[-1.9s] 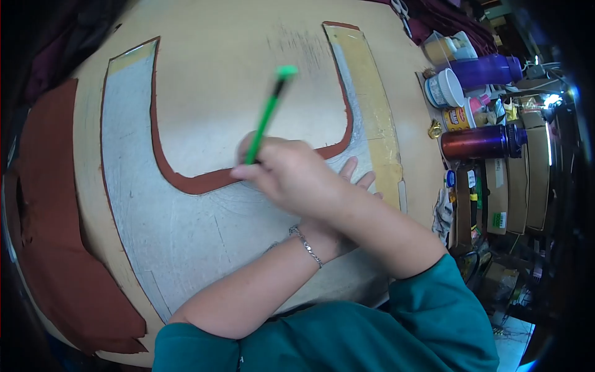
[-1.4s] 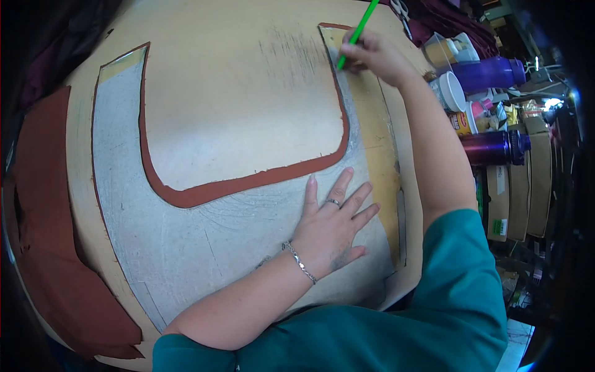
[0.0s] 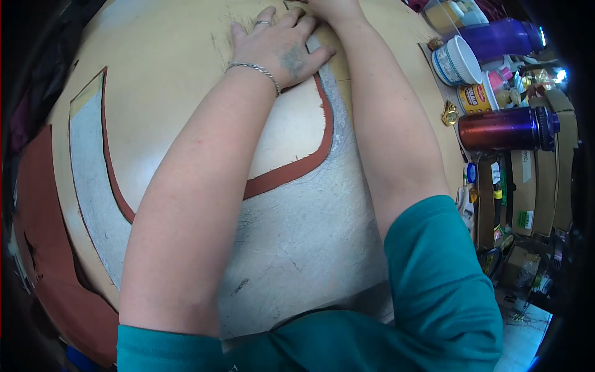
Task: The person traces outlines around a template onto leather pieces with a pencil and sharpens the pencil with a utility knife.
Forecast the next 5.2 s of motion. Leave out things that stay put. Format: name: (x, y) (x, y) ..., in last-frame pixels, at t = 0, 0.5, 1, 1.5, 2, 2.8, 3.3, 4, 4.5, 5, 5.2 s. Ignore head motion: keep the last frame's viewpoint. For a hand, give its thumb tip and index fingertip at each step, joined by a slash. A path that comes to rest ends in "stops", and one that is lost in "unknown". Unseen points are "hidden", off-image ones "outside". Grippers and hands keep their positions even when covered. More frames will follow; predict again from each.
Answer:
green pencil: hidden (458, 103) (436, 66) (417, 35) (420, 33) (420, 40) (465, 236) (461, 209) (462, 216) (462, 214) (470, 282)
left hand: (326, 50)/(312, 16) (353, 87)/(334, 30) (391, 141)/(382, 95) (379, 107)/(370, 62) (379, 105)/(370, 60) (376, 106)/(367, 62) (377, 105)/(379, 68) (407, 253)/(414, 211) unknown
right hand: outside (433, 93)/(424, 94) (409, 59)/(404, 61) (390, 36)/(390, 38) (386, 31)/(388, 34) (397, 52)/(396, 54) (450, 230)/(444, 226) (441, 209)/(438, 207) (442, 228)/(442, 220) (443, 228)/(444, 219) (441, 292)/(439, 287)

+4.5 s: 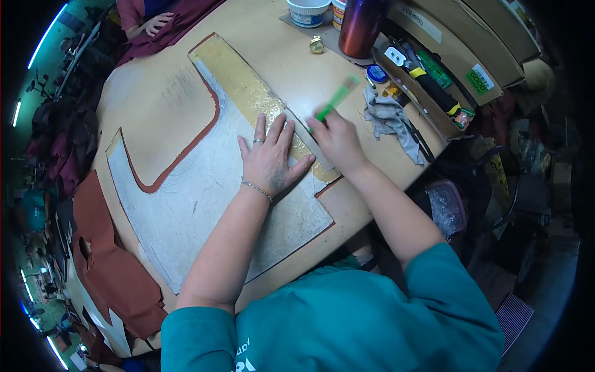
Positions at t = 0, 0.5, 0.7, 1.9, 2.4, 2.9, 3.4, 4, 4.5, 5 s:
green pencil: (335, 102) (327, 100) (393, 156) (388, 137) (306, 121) (344, 153) (335, 169) (349, 156) (330, 119) (327, 123)
gray U-shaped template: (221, 188) (221, 188) (221, 188) (221, 188) (220, 202) (232, 223) (235, 228) (235, 229) (262, 205) (260, 205)
brown U-shaped leather piece: (186, 153) (186, 153) (186, 153) (186, 153) (186, 153) (186, 153) (186, 153) (186, 153) (186, 153) (197, 174)
right hand: (310, 119)/(314, 115) (306, 118)/(311, 113) (349, 178)/(351, 176) (355, 158)/(361, 154) (316, 149)/(324, 145) (338, 190)/(355, 173) (336, 197)/(351, 177) (344, 188)/(357, 169) (336, 145)/(346, 132) (332, 144)/(342, 132)

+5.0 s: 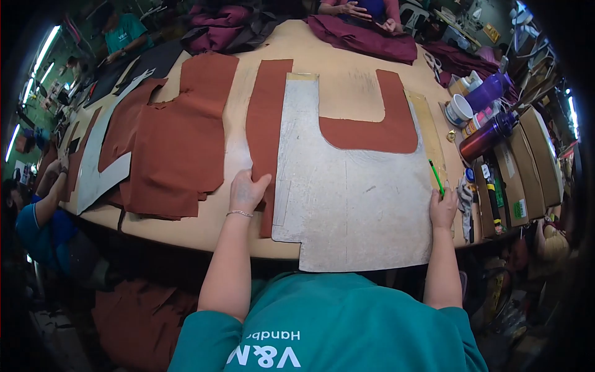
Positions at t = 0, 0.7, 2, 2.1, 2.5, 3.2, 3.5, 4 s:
green pencil: (437, 179) (439, 177) (455, 188) (457, 189) (457, 195) stops
brown U-shaped leather piece: (344, 139) (78, 291) hidden hidden hidden hidden hidden hidden
slim utility knife: (471, 226) (471, 226) (471, 226) (471, 226) (482, 208) (480, 200) stops
left hand: (267, 175)/(256, 173) (75, 352)/(76, 351) unknown

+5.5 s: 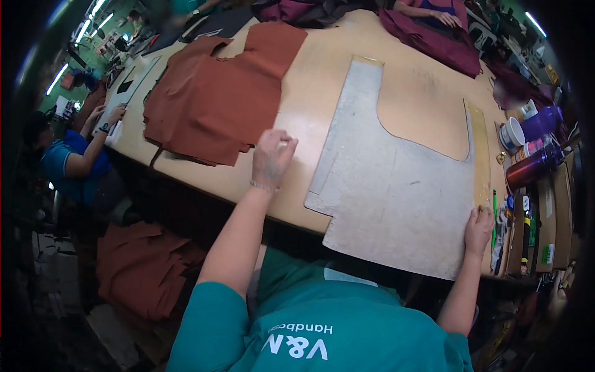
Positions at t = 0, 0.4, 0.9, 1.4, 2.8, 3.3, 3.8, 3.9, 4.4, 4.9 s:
brown U-shaped leather piece: (218, 102) (214, 98) (233, 79) (248, 86) (416, 207) (397, 201) (401, 189) (399, 196) (383, 192) (389, 191)
left hand: (295, 140)/(286, 137) (284, 80)/(269, 69) (195, 65)/(195, 71) (218, 59)/(221, 60) (459, 145)/(446, 119) (305, 253)/(286, 214) (314, 113)/(300, 101) (306, 121)/(281, 102) (313, 236)/(315, 206) (339, 259)/(353, 223)
right hand: (475, 211)/(482, 207) (475, 211)/(482, 208) (475, 210)/(481, 207) (257, 134)/(259, 123) (456, 244)/(445, 238) (474, 206)/(486, 205) (467, 235)/(469, 236) (463, 242)/(469, 236) (442, 257)/(453, 239) (450, 265)/(453, 248)

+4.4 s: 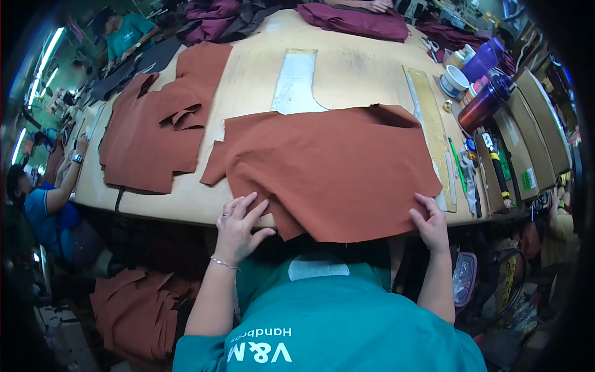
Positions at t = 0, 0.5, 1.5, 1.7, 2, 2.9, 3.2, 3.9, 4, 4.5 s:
brown U-shaped leather piece: (330, 172) (332, 168) (320, 123) outside (316, 62) (313, 156) (313, 158) (308, 158) (305, 174) (313, 170)
left hand: (271, 231)/(263, 202) (303, 247)/(302, 207) (211, 46)/(217, 45) outside (178, 46)/(188, 38) (255, 76)/(243, 92) (262, 35)/(260, 34) (221, 161)/(213, 145) (211, 175)/(203, 157) (272, 170)/(261, 144)
right hand: (411, 216)/(416, 195) (422, 221)/(419, 204) (418, 61)/(414, 54) outside (440, 90)/(444, 84) (336, 144)/(344, 122) unknown

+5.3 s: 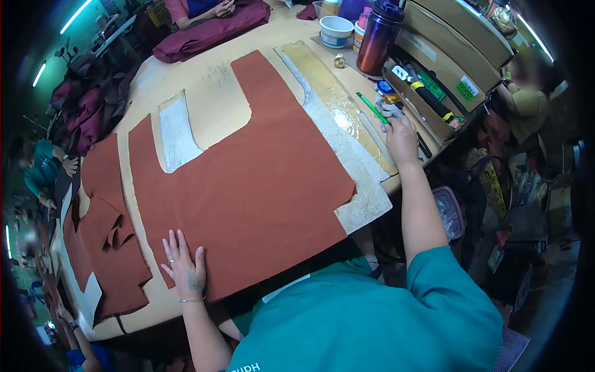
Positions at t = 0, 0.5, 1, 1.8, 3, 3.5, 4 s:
gray U-shaped template: (279, 181) (279, 181) (279, 181) (344, 79) (410, 50) (388, 43) (383, 54)
brown U-shaped leather piece: (256, 200) (256, 200) (256, 200) (244, 196) (238, 197) (229, 193) (229, 193)
left hand: (201, 248)/(178, 232) (157, 217)/(151, 210) (194, 204)/(164, 194) (212, 227)/(174, 210) (243, 88)/(225, 71) (297, 210)/(281, 176) (320, 216)/(304, 184)
right hand: (387, 126)/(389, 121) (356, 123)/(365, 112) (351, 122)/(366, 114) (430, 46)/(427, 30) (486, 107)/(499, 92) (528, 132)/(537, 118) (535, 140)/(538, 123)

